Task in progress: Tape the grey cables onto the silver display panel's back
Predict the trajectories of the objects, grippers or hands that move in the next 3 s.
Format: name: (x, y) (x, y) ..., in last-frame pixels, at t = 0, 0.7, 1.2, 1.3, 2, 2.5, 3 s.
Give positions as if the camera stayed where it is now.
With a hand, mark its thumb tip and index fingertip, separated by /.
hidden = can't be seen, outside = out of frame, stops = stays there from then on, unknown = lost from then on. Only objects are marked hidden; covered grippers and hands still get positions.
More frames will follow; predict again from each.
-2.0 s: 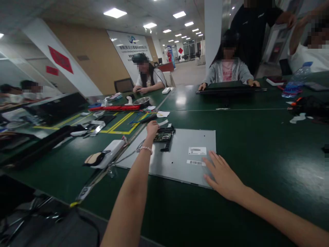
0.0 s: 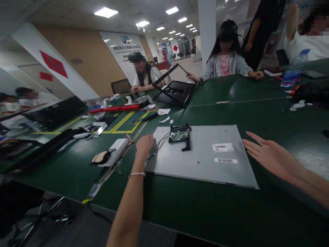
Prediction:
silver display panel: (197, 154) (212, 159) (223, 162) (228, 162) (246, 163) (249, 163) (249, 163)
circuit board in black bracket with grey cables: (179, 136) (179, 136) (179, 136) (179, 136) (179, 136) (179, 136) (241, 139)
left hand: (153, 136)/(151, 140) (162, 137)/(159, 143) (170, 137)/(165, 146) (172, 137)/(167, 146) (185, 140)/(178, 148) (207, 147)/(201, 127) (219, 157)/(215, 126)
right hand: (259, 140)/(249, 133) (272, 140)/(263, 135) (289, 137)/(277, 132) (293, 137)/(279, 132) (292, 141)/(294, 131) (278, 152)/(280, 139) (279, 153)/(280, 140)

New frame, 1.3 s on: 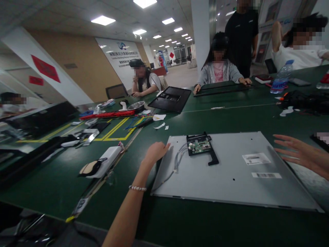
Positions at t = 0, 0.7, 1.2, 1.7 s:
silver display panel: (227, 169) (246, 169) (249, 169) (249, 169)
circuit board in black bracket with grey cables: (200, 147) (200, 147) (200, 147) (226, 150)
left hand: (170, 144)/(164, 153) (184, 146)/(177, 155) (205, 153)/(200, 133) (219, 163)/(214, 132)
right hand: (289, 141)/(275, 137) (289, 146)/(290, 136) (276, 157)/(277, 144) (277, 158)/(277, 144)

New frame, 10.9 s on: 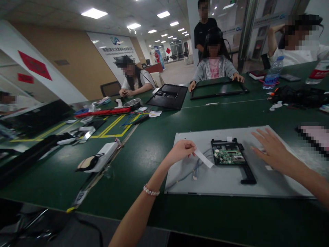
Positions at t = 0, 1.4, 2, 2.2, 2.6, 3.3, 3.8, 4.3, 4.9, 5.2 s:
silver display panel: (234, 161) (234, 161) (234, 161) (234, 161) (234, 161) (234, 161) (234, 161) (234, 161) (216, 157) (203, 156)
long white tape strip: (204, 158) (199, 161) (200, 161) (200, 160) (201, 158) (205, 159) (205, 160) (188, 156) (163, 150) (145, 146)
left hand: (197, 150)/(197, 153) (196, 155)/(196, 156) (196, 153)/(196, 155) (196, 152)/(196, 154) (196, 153)/(198, 150) (205, 162)/(203, 158) (206, 163)/(203, 157) (211, 159)/(206, 160) stops
right hand: (254, 149)/(251, 135) (212, 191)/(202, 176) (213, 190)/(203, 175) (213, 189)/(204, 175) (213, 187)/(204, 174) (213, 188)/(205, 175) (231, 174)/(219, 164) (292, 162)/(288, 149) (266, 179)/(258, 158) (246, 176)/(240, 156)

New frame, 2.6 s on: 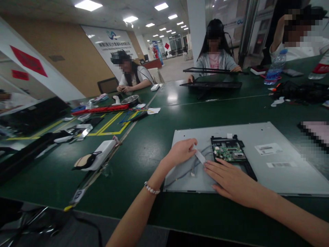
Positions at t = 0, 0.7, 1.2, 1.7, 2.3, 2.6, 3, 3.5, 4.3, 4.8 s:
silver display panel: (235, 157) (235, 157) (235, 157) (235, 157) (215, 155) (203, 154) (189, 154) (177, 151) (173, 149) (173, 149)
circuit board in black bracket with grey cables: (229, 151) (229, 151) (229, 151) (229, 151) (229, 151) (229, 151) (229, 151) (229, 151) (169, 140) (162, 134)
long white tape strip: (200, 156) (204, 158) (205, 159) (187, 155) (159, 149) (139, 144) stops
left hand: (195, 151)/(197, 148) (204, 160)/(202, 156) (205, 161)/(202, 155) (211, 157)/(205, 158) (213, 158)/(206, 159) (212, 158)/(207, 158) (212, 159)/(206, 159) (206, 153)/(204, 154) (179, 139)/(173, 136) (171, 130)/(166, 130)
right hand: (212, 186)/(203, 172) (212, 187)/(204, 173) (231, 173)/(219, 162) (293, 159)/(289, 146) (266, 177)/(258, 155) (246, 173)/(240, 153) (225, 172)/(222, 154) (205, 166)/(204, 152) unknown

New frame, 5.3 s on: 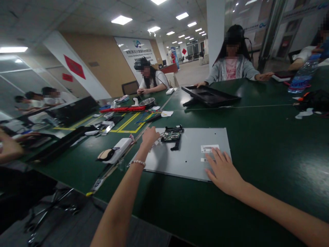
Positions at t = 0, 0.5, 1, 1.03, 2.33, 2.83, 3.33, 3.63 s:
silver display panel: (183, 153) (183, 153) (183, 153) (183, 153) (183, 153) (185, 155) (186, 157) (191, 161)
left hand: (159, 132)/(157, 131) (153, 137)/(156, 137) (158, 126)/(159, 127) (158, 127)/(159, 128) (160, 125)/(159, 124) unknown

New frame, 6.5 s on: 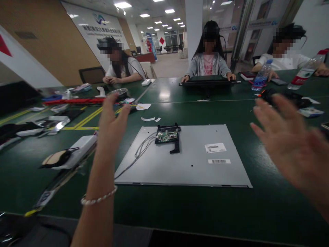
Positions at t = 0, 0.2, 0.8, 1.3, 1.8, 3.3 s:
circuit board in black bracket with grey cables: (167, 136) (167, 136) (167, 136) (167, 136) (167, 136) (213, 148)

